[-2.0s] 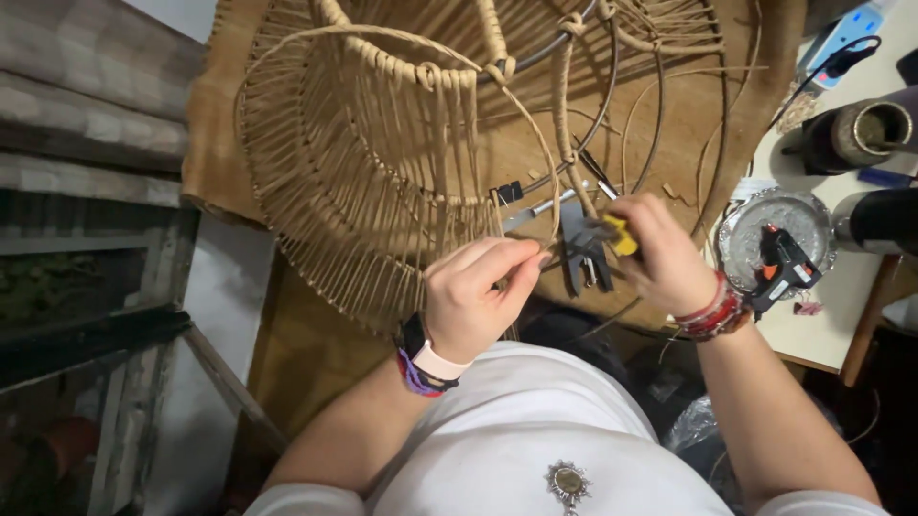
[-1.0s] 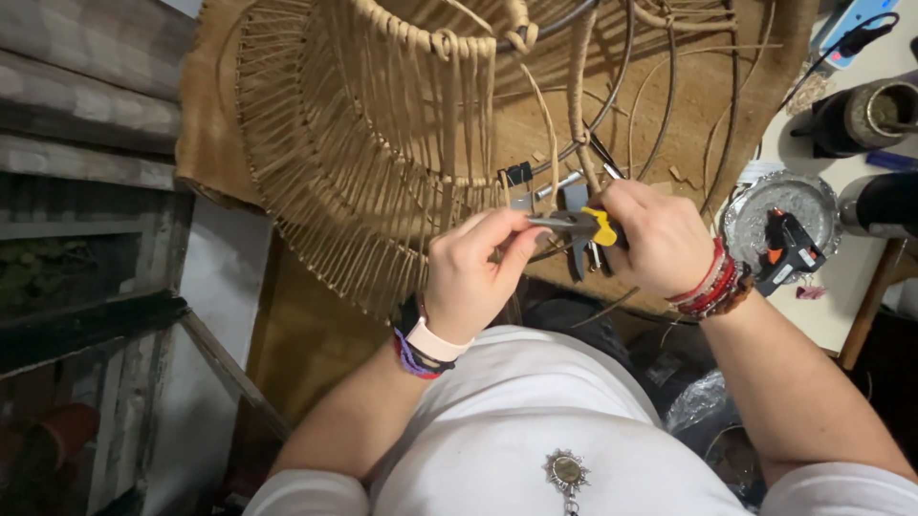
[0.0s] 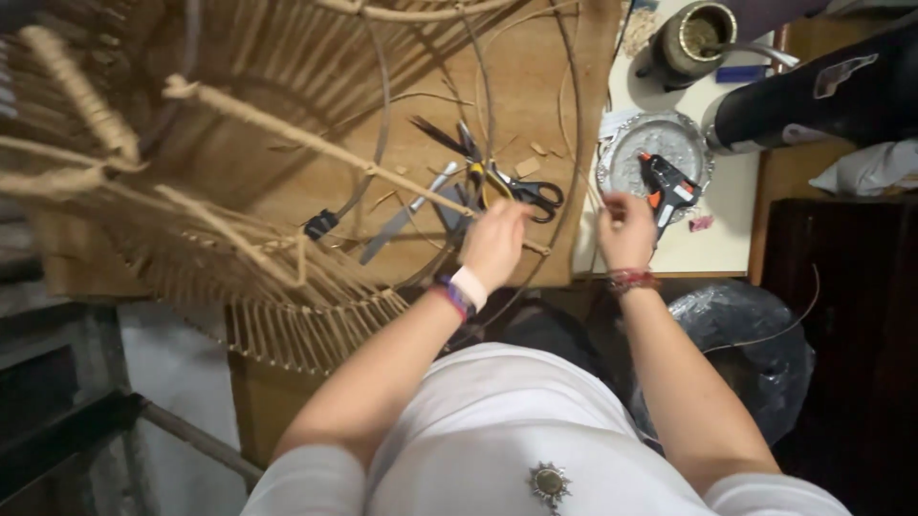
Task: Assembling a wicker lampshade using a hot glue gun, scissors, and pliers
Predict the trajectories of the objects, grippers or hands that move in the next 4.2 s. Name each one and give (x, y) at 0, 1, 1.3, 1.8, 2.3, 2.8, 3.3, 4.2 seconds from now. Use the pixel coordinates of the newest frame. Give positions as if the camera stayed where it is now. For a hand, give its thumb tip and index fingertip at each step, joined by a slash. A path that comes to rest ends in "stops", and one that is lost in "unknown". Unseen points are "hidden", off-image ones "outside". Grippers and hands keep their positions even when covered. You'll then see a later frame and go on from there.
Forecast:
black hot glue gun: (668, 185) (655, 191) (714, 198) (774, 224) (827, 302) (812, 314) (810, 313) (716, 190)
small tan paper strip: hidden (598, 207) (741, 273) (778, 309) (705, 336) (721, 342) (717, 343) (679, 287)
left hand: (520, 220)/(529, 216) (596, 209)/(593, 200) (727, 277)/(739, 273) (752, 300)/(770, 295) (688, 325)/(669, 347) (708, 327)/(686, 351) (708, 330)/(684, 350) (670, 277)/(661, 295)
right hand: (603, 211)/(607, 199) (657, 215)/(669, 211) (717, 230)/(709, 214) (773, 264)/(766, 235) (849, 330)/(820, 296) (826, 333)/(819, 310) (820, 332)/(786, 309) (723, 199)/(713, 199)

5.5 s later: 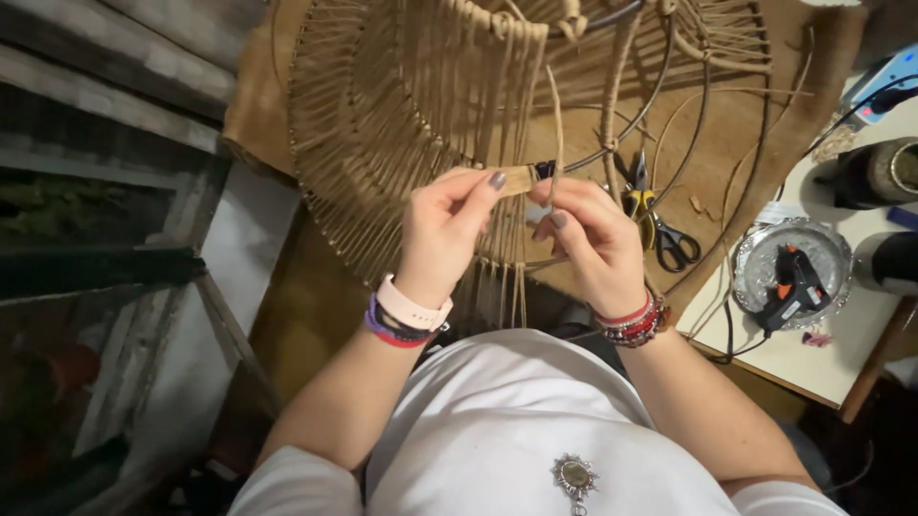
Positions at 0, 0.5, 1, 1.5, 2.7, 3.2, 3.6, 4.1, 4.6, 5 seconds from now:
small tan paper strip: (515, 181) (534, 182) (531, 186) (533, 187) (528, 196) (533, 194) (531, 176) (544, 234) (556, 285) (556, 285)
long tan wicker cord: (558, 151) (540, 148) (539, 149) (536, 148) (538, 152) (550, 155) (550, 145) (558, 175) (568, 285) (577, 300)
left hand: (502, 178)/(510, 179) (518, 178)/(531, 182) (514, 179)/(526, 181) (520, 181)/(533, 175) (545, 199)/(543, 192) (515, 164)/(565, 177) (478, 173)/(516, 175) (510, 223)/(512, 251) (531, 246)/(546, 259) (534, 269)/(543, 259)
right hand: (560, 212)/(539, 190) (549, 205)/(534, 229) (549, 207)/(534, 234) (547, 208)/(532, 234) (542, 209)/(532, 237) (549, 209)/(537, 236) (600, 201)/(576, 189) (558, 200)/(560, 210) (570, 318)/(572, 314) (584, 318)/(584, 316)

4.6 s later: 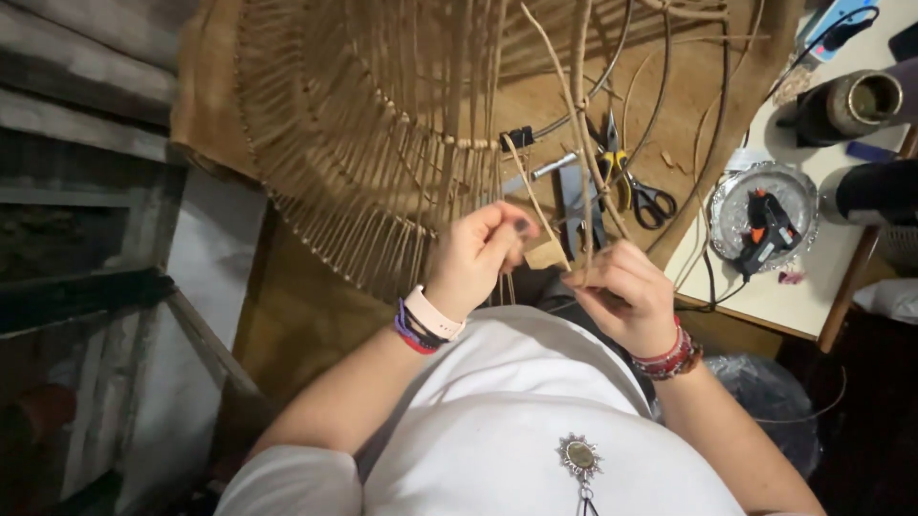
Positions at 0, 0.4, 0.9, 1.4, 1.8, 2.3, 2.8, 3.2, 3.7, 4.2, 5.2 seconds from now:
black-handled scissors: (641, 192) (641, 192) (641, 192) (641, 192) (640, 190) (639, 188) (637, 186) (634, 185) (675, 214) (630, 257) (652, 200)
small tan paper strip: (544, 255) (544, 255) (573, 249) (583, 236) (578, 228) (589, 220) (586, 216) (591, 214) (592, 214) (598, 212) (591, 218)
long tan wicker cord: (559, 251) (567, 261) (596, 261) (597, 264) (586, 249) (596, 247) (591, 241) (597, 241) (608, 251) stops
left hand: (515, 218)/(532, 229) (520, 241)/(529, 229) (561, 256)/(558, 248) (587, 247)/(565, 230) (580, 247)/(556, 227) (591, 237)/(571, 219) (588, 236)/(566, 221) (593, 235)/(570, 215) stops
right hand: (563, 285)/(564, 281) (576, 284)/(575, 283) (600, 276)/(599, 274) (592, 280)/(597, 283) (622, 232)/(612, 228) (598, 225)/(594, 222) (644, 211)/(656, 202) (646, 210)/(660, 189) (693, 250)/(696, 219) (630, 297)/(620, 267) (642, 239)/(657, 206)

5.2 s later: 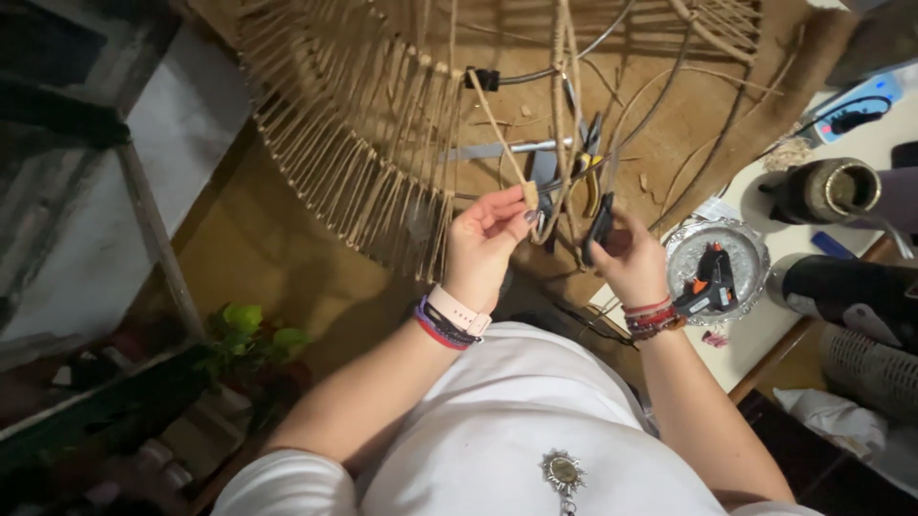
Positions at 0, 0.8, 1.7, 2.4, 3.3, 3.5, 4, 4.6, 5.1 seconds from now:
black-handled scissors: (605, 208) (628, 180) stops
black hot glue gun: (710, 282) (718, 273) (710, 217) (589, 206) (573, 204) (574, 198) (589, 198) (581, 211) (585, 221)
small tan paper strip: (531, 193) (526, 183) (522, 195) (505, 208) stops
long tan wicker cord: (539, 238) (529, 198) (528, 234) (508, 253) stops
left hand: (535, 210)/(521, 187) (529, 200)/(514, 178) (526, 211)/(513, 188) (500, 230)/(501, 204) (496, 232)/(499, 205) (494, 234)/(498, 203) (494, 235)/(498, 205) (503, 233)/(502, 204) (504, 231)/(504, 204)
right hand: (582, 242)/(609, 217) (683, 288)/(722, 299) (695, 249)/(735, 213) (605, 221)/(632, 200) (590, 219)/(616, 202) (589, 212)/(618, 194) (601, 215)/(632, 196) (591, 229)/(624, 203) (593, 242)/(628, 210)

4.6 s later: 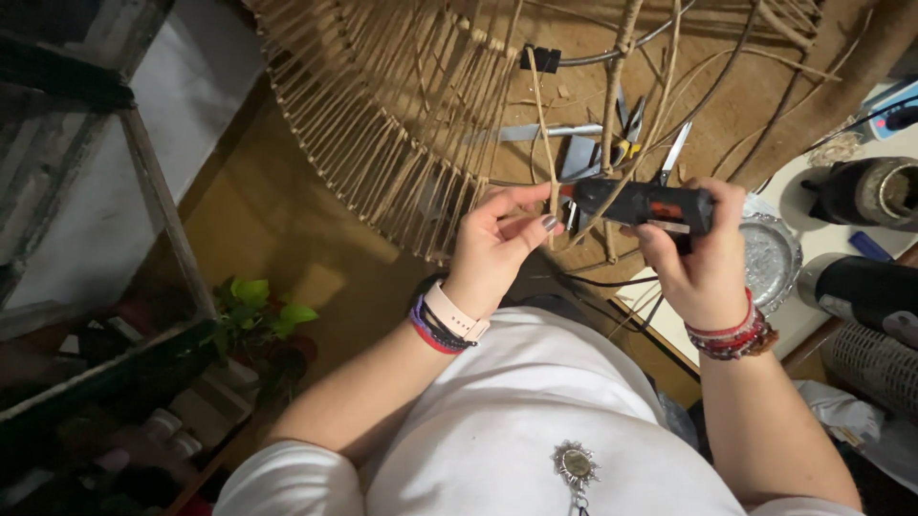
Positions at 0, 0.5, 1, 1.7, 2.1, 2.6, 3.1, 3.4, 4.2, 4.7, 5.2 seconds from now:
black hot glue gun: (644, 206) (645, 218) (649, 211) (655, 202) (639, 219) (723, 224) (729, 282) stops
long tan wicker cord: (555, 247) (554, 247) (553, 249) (548, 247) (548, 246) (552, 238) (547, 203) (557, 209) (544, 232) (537, 227) (545, 228)
left hand: (550, 225)/(550, 194) (550, 222)/(551, 193) (547, 219)/(540, 188) (545, 218)/(538, 187) (547, 215)/(540, 185) (549, 215)/(540, 186) (548, 205)/(537, 177) (551, 210)/(543, 183) (545, 197)/(556, 191) (544, 200)/(558, 207) (542, 181)/(554, 166)
right hand: (648, 225)/(686, 198) (647, 238)/(689, 207) (650, 227)/(691, 199) (656, 221)/(695, 190) (632, 238)/(672, 207) (732, 232)/(748, 224) (719, 284)/(713, 283) (669, 273)/(677, 243) (584, 252)/(552, 269) (587, 255)/(557, 273) (595, 263)/(564, 280)

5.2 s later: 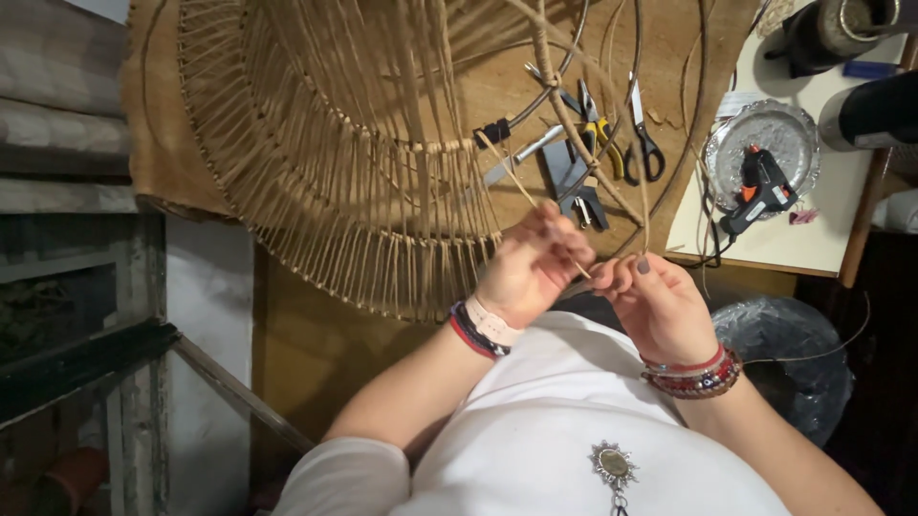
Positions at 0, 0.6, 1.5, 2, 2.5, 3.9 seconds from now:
long tan wicker cord: (585, 271) (577, 281) (579, 293) (575, 303) (565, 310) (542, 275)
left hand: (553, 226)/(555, 208) (570, 245)/(556, 284) (561, 254)/(557, 277) (517, 234)/(552, 229) (537, 221)/(566, 252) (591, 258)/(679, 219)
right hand: (640, 262)/(623, 290) (611, 275)/(595, 301) (611, 284)/(594, 306) (603, 290)/(587, 312) (588, 311)/(576, 335) (917, 363)/(843, 270)

